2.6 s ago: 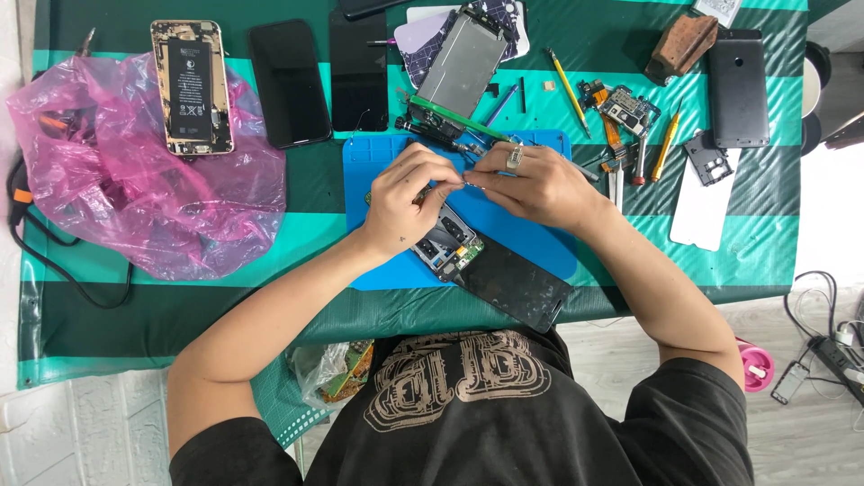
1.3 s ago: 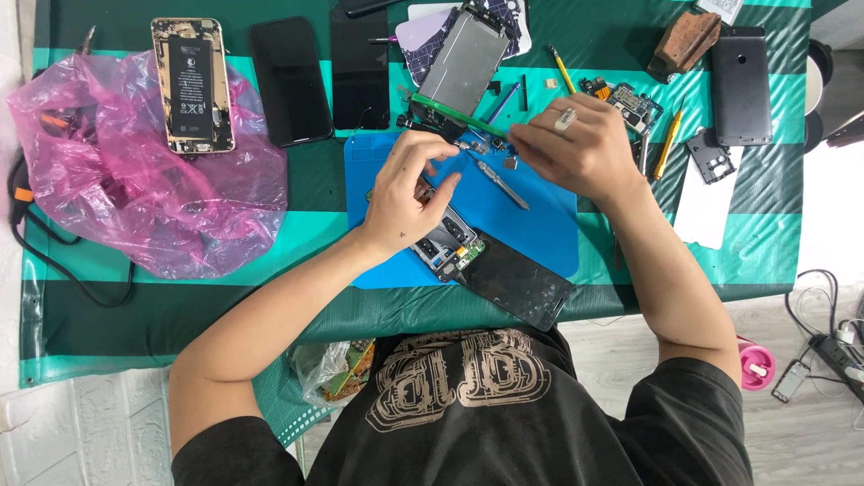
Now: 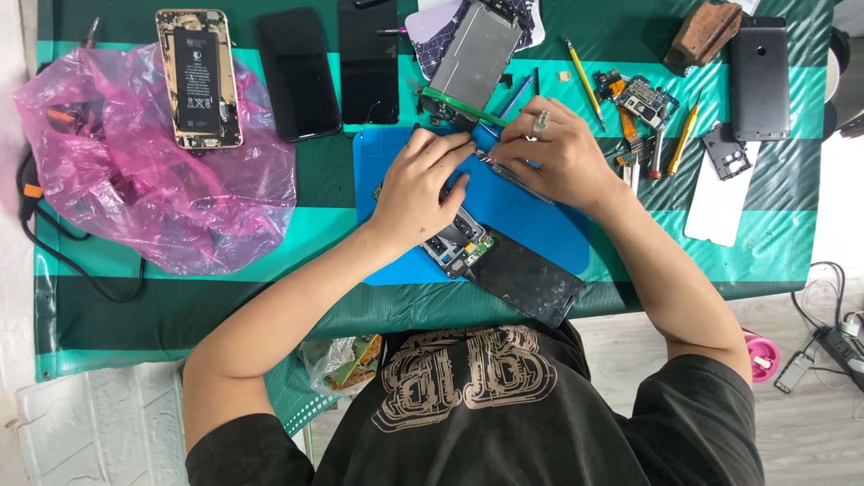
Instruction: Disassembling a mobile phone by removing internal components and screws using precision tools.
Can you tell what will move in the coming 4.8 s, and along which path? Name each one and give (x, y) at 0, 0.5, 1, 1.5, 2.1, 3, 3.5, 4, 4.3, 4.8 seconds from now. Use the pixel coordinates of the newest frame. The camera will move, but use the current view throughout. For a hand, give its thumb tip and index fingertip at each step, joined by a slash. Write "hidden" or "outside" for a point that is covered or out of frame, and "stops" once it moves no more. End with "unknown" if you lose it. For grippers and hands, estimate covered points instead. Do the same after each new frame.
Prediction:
small square camera module: hidden hidden hidden hidden hidden hidden hidden (483, 176) (483, 178) (523, 161)
left hand: (466, 171)/(477, 148) (475, 174)/(477, 162) (478, 182)/(473, 176) (481, 182)/(476, 177) (453, 160)/(468, 147) (482, 178)/(481, 170) (475, 175)/(479, 167) (477, 177)/(472, 176) (475, 177)/(472, 178) (480, 183)/(477, 170)
right hand: (487, 156)/(498, 158) (494, 169)/(492, 166) (486, 176)/(488, 179) (486, 175)/(484, 154) (488, 169)/(484, 150) (482, 170)/(481, 160) (474, 175)/(474, 164) (477, 173)/(474, 162) (476, 176)/(471, 169) (526, 125)/(527, 116)

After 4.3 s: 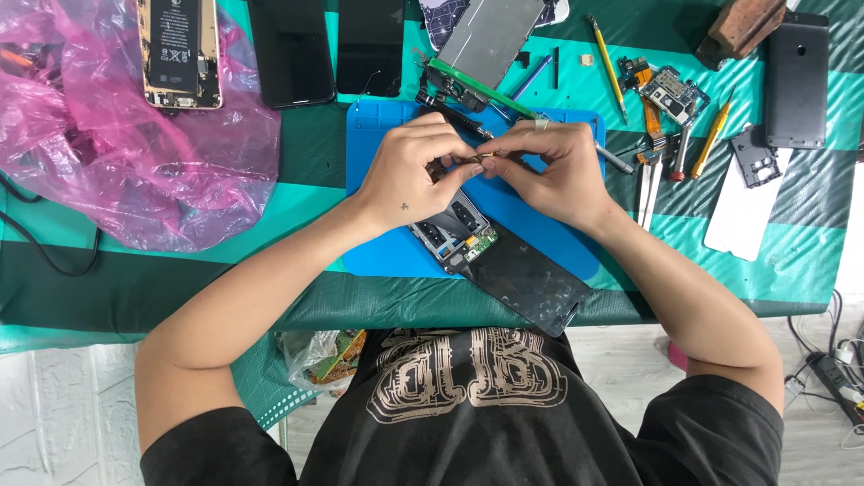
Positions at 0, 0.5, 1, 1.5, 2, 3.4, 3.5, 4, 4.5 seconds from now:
metal tweezers: (649, 193) (649, 193) (649, 193) (672, 189) (619, 163) (518, 160) stops
orange flex cable: (651, 116) (651, 116) (651, 116) (656, 78) (530, 51) stops
small square camera module: (489, 163) (536, 148) (536, 148) (536, 148) (536, 148) hidden hidden hidden hidden
left hand: (479, 162)/(476, 163) (486, 168)/(483, 154) (482, 168)/(486, 160) (480, 165)/(480, 144) (480, 170)/(477, 143) (476, 160)/(479, 126) (476, 161)/(481, 127) (474, 153)/(479, 136) (475, 159)/(479, 150)
right hand: (482, 160)/(476, 150) (542, 107)/(544, 96) (635, 145)/(668, 149) (704, 117)/(705, 85) (600, 160)/(592, 110) (523, 144)/(515, 148) (524, 144)/(515, 148) (524, 145)/(511, 142) (522, 149)/(513, 151)

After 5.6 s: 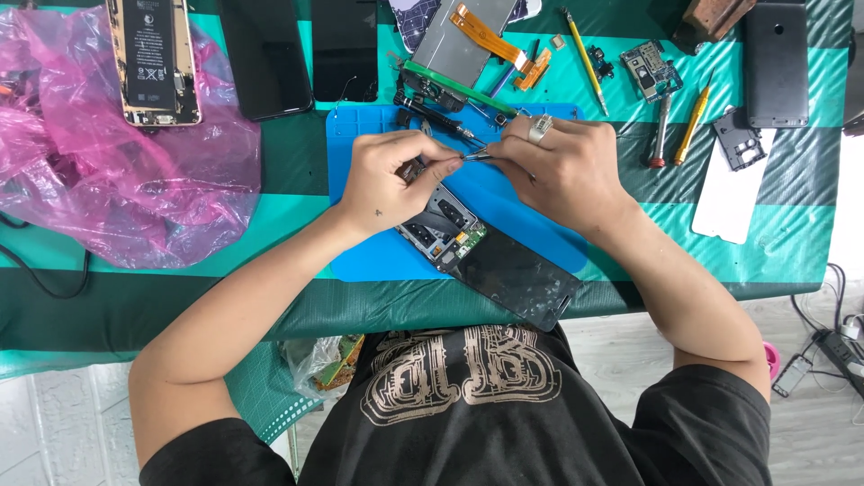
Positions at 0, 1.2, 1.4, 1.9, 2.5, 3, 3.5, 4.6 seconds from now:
small silver metal bracket: (459, 158) (457, 149) (456, 144) (456, 150) (451, 138) (459, 133) stops
metal tweezers: (486, 157) (478, 160) (479, 161) (483, 149) (487, 139) (505, 137) (507, 137) (513, 145)
left hand: (458, 152)/(458, 163) (443, 132)/(451, 139) (440, 127)/(448, 134) (445, 132)/(450, 137) (437, 126)/(442, 116) (446, 136)/(451, 123) (446, 138)/(453, 126) (444, 137)/(457, 128)
right hand: (494, 146)/(494, 156) (503, 152)/(491, 156) (509, 158)/(496, 160) (507, 136)/(506, 147) (507, 131)/(500, 132) (488, 137)/(487, 121) (487, 137)/(485, 121) (482, 149)/(486, 140)

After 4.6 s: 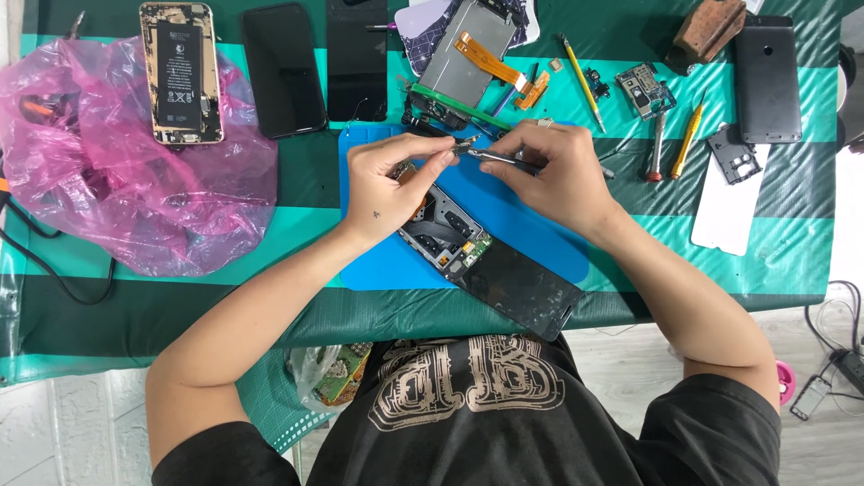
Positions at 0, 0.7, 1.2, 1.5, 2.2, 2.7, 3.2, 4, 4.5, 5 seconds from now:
small silver metal bracket: (463, 144) (463, 143) (470, 151) (470, 152) (465, 161) (465, 151) (472, 162) stops
metal tweezers: (513, 161) (515, 159) (516, 166) (511, 165) (496, 167) (510, 156) (491, 164) stops
left hand: (447, 153)/(459, 145) (448, 150)/(458, 141) (452, 163)/(462, 158) (450, 166)/(461, 166) (458, 170)/(456, 183) (448, 154)/(457, 158) (452, 163)/(467, 171) (454, 166)/(466, 166) (456, 165)/(465, 169) (457, 156)/(463, 163)

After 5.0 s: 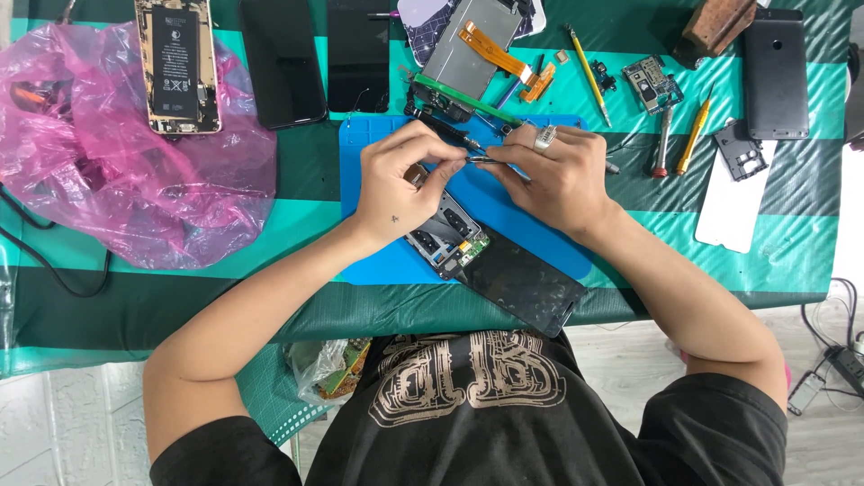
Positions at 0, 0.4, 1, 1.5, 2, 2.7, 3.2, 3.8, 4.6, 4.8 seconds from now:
small silver metal bracket: (471, 158) (465, 150) (462, 152) (467, 156) (466, 154) (467, 146) (474, 146) (463, 123) (474, 180) (475, 180)
metal tweezers: (491, 159) (480, 160) (474, 170) (483, 162) (482, 160) (511, 144) (518, 158) (517, 163) (515, 155) (507, 166)
left hand: (460, 149)/(467, 157) (453, 145)/(458, 137) (448, 142)/(454, 127) (451, 148)/(461, 135) (451, 147)/(462, 142) (455, 149)/(464, 132) (459, 152)/(472, 146) (446, 144)/(465, 132) (465, 166)/(472, 149) (474, 176)/(478, 162)
right hand: (485, 154)/(490, 156) (489, 155)/(486, 156) (484, 167)/(485, 167) (494, 158)/(494, 156) (494, 153)/(498, 157) (492, 140)/(499, 130) (484, 158)/(492, 152) (485, 160)/(496, 159) (492, 158)/(503, 154) (491, 177)/(498, 174)

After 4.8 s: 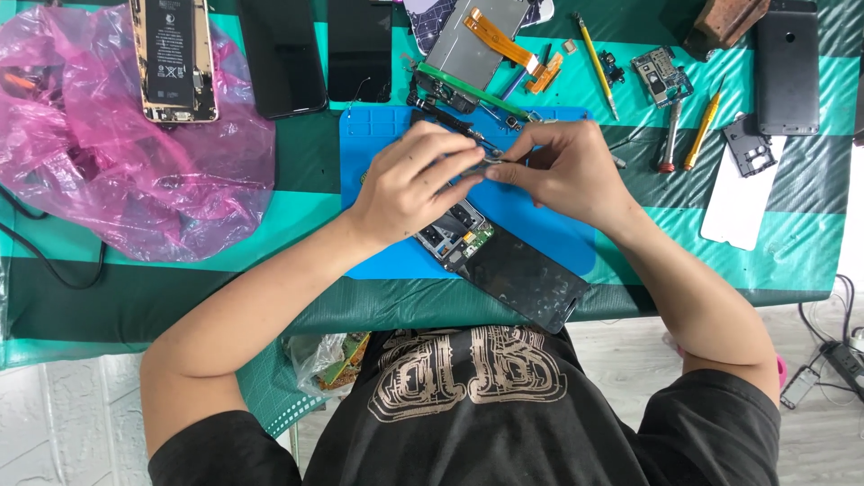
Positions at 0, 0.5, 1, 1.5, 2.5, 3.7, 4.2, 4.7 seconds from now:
small silver metal bracket: (479, 174) (482, 172) (480, 172) (482, 174) (505, 178) (489, 173) stops
metal tweezers: (513, 161) (520, 166) (577, 112) (586, 111) (595, 116) (628, 140) stops
left hand: (478, 170)/(484, 156) (476, 164)/(480, 166) (483, 173)/(485, 159) (481, 181)/(486, 166) (489, 198)/(503, 176) (481, 175)/(483, 173) (478, 166)/(481, 169) (475, 168)/(481, 171)
right hand: (496, 171)/(503, 168) (488, 182)/(495, 175) (540, 108)/(566, 96) (557, 113)/(589, 103) (573, 114)/(601, 117) (509, 177)/(494, 168) (479, 180)/(482, 168) (482, 182)/(483, 175)

